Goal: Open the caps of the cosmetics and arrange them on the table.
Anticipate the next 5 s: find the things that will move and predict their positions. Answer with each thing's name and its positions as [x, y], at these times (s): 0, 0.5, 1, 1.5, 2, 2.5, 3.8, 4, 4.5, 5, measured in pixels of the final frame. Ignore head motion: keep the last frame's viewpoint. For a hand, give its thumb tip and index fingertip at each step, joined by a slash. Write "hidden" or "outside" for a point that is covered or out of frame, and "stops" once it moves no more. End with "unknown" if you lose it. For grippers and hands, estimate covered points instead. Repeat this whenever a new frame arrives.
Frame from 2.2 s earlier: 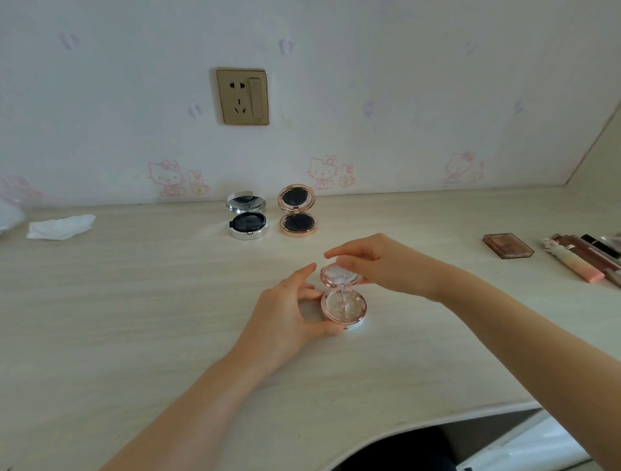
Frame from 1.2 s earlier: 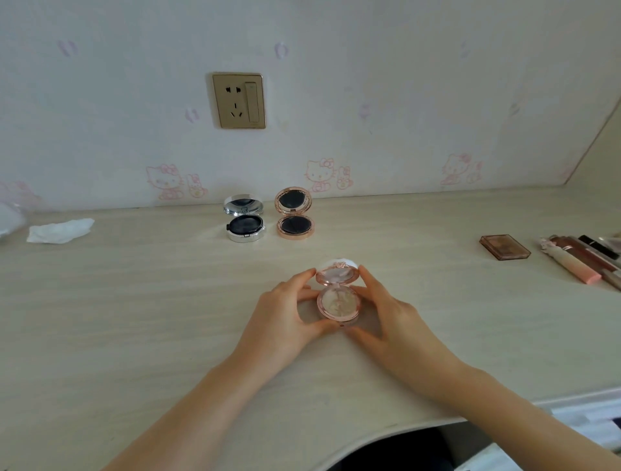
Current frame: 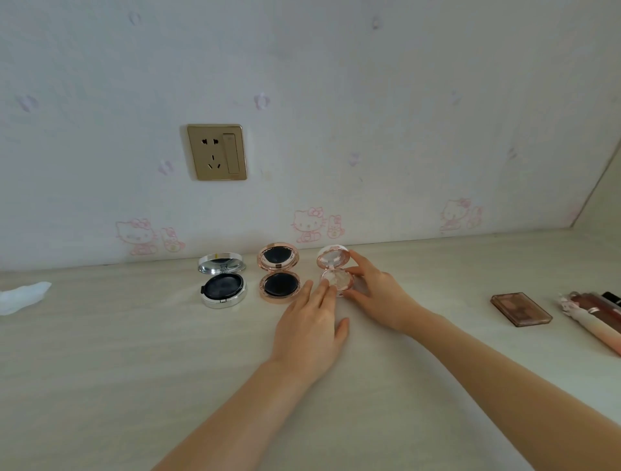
brown four-shade eyeshadow palette: [521, 309] [521, 309] [517, 309] [514, 309] [510, 311] [457, 326] [287, 376] [290, 382] [309, 388] [329, 407]
left hand: [347, 312]/[333, 274] [343, 312]/[336, 277] [418, 334]/[427, 317] [504, 323]/[484, 298] [517, 327]/[499, 292] [456, 349]/[434, 292] [266, 370]/[297, 362] [267, 377]/[296, 363] [280, 383]/[288, 358] [307, 426]/[305, 415]
right hand: [340, 287]/[343, 249] [353, 293]/[361, 252] [490, 320]/[479, 283] [552, 319]/[514, 277] [539, 321]/[503, 291] [470, 344]/[449, 299] [283, 415]/[281, 360] [291, 412]/[280, 357] [325, 359]/[306, 344] [326, 369]/[319, 366]

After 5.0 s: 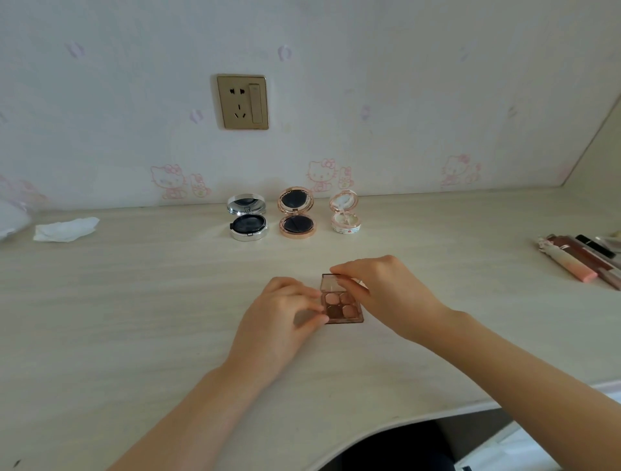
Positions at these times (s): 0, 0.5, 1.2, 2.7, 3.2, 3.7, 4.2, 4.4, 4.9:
brown four-shade eyeshadow palette: [342, 305] [342, 304] [341, 304] [249, 260] [249, 259] stops
left hand: [325, 316]/[324, 309] [331, 323]/[330, 309] [327, 322]/[328, 309] [231, 275]/[240, 261] [231, 274]/[237, 262] [230, 272]/[238, 258] [268, 279]/[277, 263] [331, 283]/[340, 267] [495, 290]/[501, 275]
right hand: [341, 275]/[335, 276] [338, 263]/[331, 267] [364, 296]/[362, 264] [260, 268]/[259, 252] [260, 266]/[260, 247] [261, 264]/[260, 243] [318, 274]/[315, 245] [385, 281]/[382, 250] [575, 292]/[569, 262]

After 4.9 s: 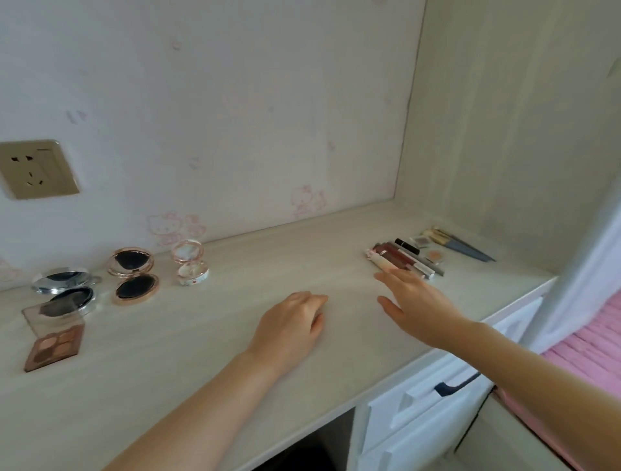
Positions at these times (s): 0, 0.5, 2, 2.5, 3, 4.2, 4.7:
pink eyeshadow in clear square case: [421, 242] [421, 242] [408, 232] [317, 266] [191, 316] [127, 363] [162, 366]
left hand: [320, 309]/[326, 293] [397, 244]/[396, 241] [402, 230]/[400, 225] [307, 261]/[312, 262] [183, 308]/[206, 307] [112, 353]/[144, 345] [143, 368]/[143, 354]
right hand: [378, 293]/[374, 268] [438, 242]/[438, 243] [418, 230]/[409, 223] [319, 281]/[316, 248] [192, 331]/[192, 293] [130, 369]/[126, 342] [161, 332]/[156, 330]

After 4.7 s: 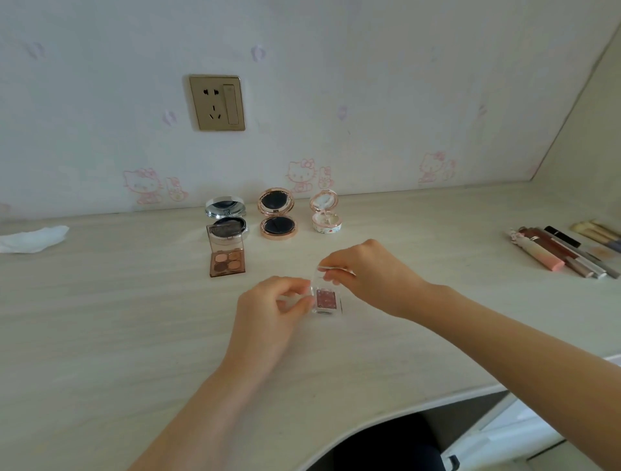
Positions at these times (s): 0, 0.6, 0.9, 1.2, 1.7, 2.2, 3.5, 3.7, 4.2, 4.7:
pink eyeshadow in clear square case: [327, 299] [327, 302] [326, 302] [326, 303] [322, 296] [292, 264] [282, 256] stops
left hand: [311, 297]/[313, 285] [317, 315]/[319, 307] [316, 316]/[319, 308] [316, 317]/[317, 302] [312, 306]/[314, 294] [280, 268]/[279, 265] [333, 272]/[335, 257] [391, 273]/[393, 256] [547, 267]/[551, 256] [609, 244]/[588, 236]
right hand: [327, 269]/[318, 267] [321, 270]/[312, 271] [323, 271]/[310, 264] [341, 294]/[339, 264] [331, 301]/[328, 280] [305, 266]/[306, 259] [369, 266]/[365, 241] [431, 268]/[428, 239] [597, 273]/[589, 254] outside/[616, 252]

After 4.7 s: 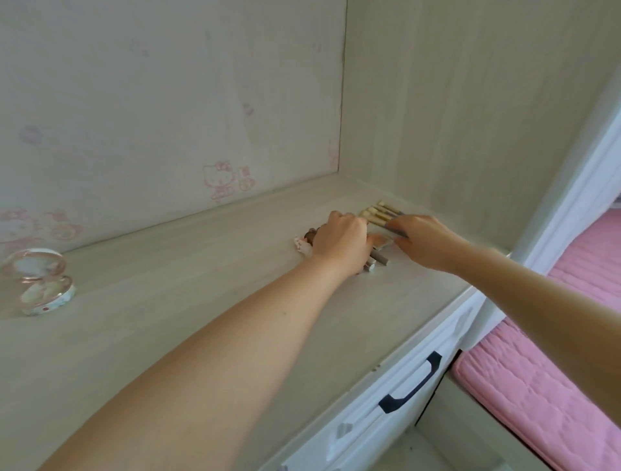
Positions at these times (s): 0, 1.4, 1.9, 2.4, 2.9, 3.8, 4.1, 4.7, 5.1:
orange eyeshadow in clear square case: [376, 239] [379, 213] [271, 267] [65, 381] outside outside outside outside outside
left hand: [372, 232]/[361, 226] [382, 214]/[371, 214] [258, 263]/[277, 261] [39, 373]/[88, 363] outside outside outside outside outside
right hand: [400, 236]/[389, 234] [388, 215]/[391, 210] [291, 258]/[286, 251] [98, 354]/[83, 344] outside outside outside outside outside

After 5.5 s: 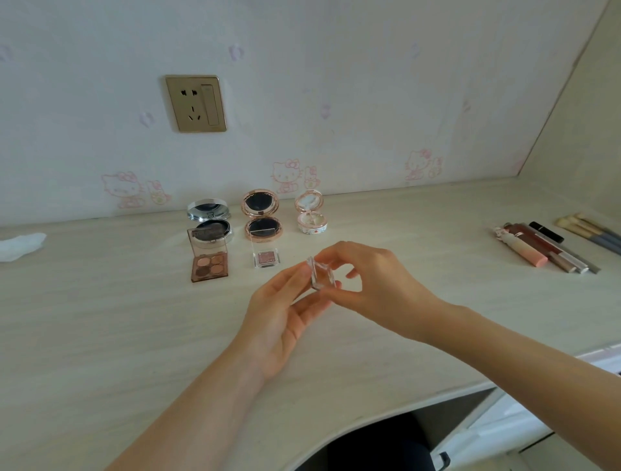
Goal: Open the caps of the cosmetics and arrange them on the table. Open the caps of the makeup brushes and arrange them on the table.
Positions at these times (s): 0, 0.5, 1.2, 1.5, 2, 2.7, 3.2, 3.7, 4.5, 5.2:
orange eyeshadow in clear square case: [322, 275] [323, 279] [337, 299] [338, 301] [338, 301] [339, 302] [332, 286] [323, 255] stops
left hand: [309, 267]/[323, 266] [311, 272]/[327, 271] [329, 314]/[330, 303] [333, 317]/[333, 306] [330, 313]/[331, 303] [330, 311]/[336, 298] [324, 292]/[329, 285] [314, 258]/[318, 259] [346, 261]/[345, 248] [492, 257]/[485, 261]
right hand: [317, 288]/[314, 263] [333, 274]/[315, 258] [333, 271]/[327, 276] [330, 270]/[326, 279] [339, 276]/[324, 266] [345, 283]/[341, 244] [344, 291]/[345, 248] [336, 255]/[335, 228] [372, 257]/[366, 228] [546, 260]/[535, 248]

